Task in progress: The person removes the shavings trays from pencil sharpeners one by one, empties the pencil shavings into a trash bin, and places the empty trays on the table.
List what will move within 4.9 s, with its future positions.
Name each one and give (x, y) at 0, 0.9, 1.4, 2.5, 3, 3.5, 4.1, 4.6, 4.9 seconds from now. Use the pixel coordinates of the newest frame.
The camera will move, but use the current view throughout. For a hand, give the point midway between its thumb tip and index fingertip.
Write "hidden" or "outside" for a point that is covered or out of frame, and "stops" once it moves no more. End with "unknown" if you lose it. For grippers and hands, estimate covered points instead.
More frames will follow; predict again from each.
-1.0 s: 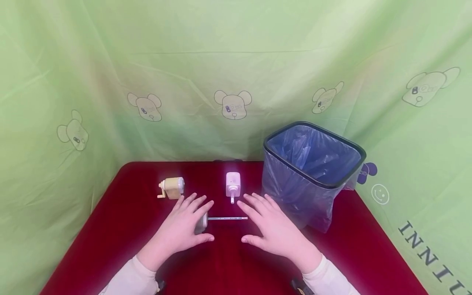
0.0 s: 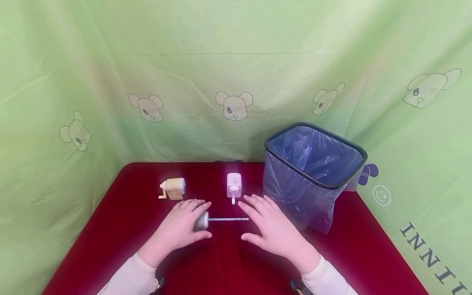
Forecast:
left hand: (214, 221) (211, 222) (209, 222) (204, 224) stops

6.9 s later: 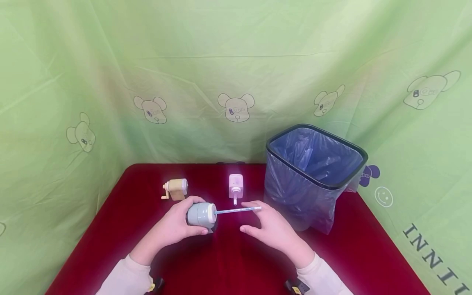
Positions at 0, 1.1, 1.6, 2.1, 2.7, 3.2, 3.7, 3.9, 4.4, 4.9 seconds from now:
gray-blue pencil sharpener with pencil: (201, 215) (206, 214) (207, 215) (209, 215) stops
left hand: (210, 219) (214, 218) (216, 219) (218, 218) stops
right hand: (246, 219) (236, 222) (231, 222) (229, 221) stops

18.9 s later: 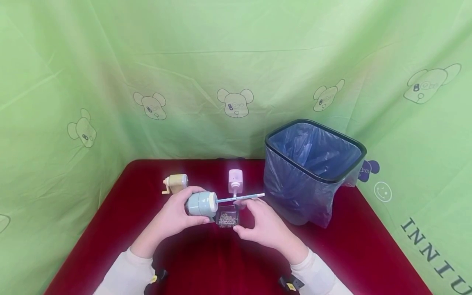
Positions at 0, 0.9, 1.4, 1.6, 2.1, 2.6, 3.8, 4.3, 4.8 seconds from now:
gray-blue pencil sharpener with pencil: (202, 204) (201, 203) (201, 204) (201, 204) (200, 205) (199, 206) (198, 210) (198, 213) (198, 214)
left hand: (211, 208) (210, 206) (210, 207) (209, 207) (207, 207) (207, 209) (206, 214) stops

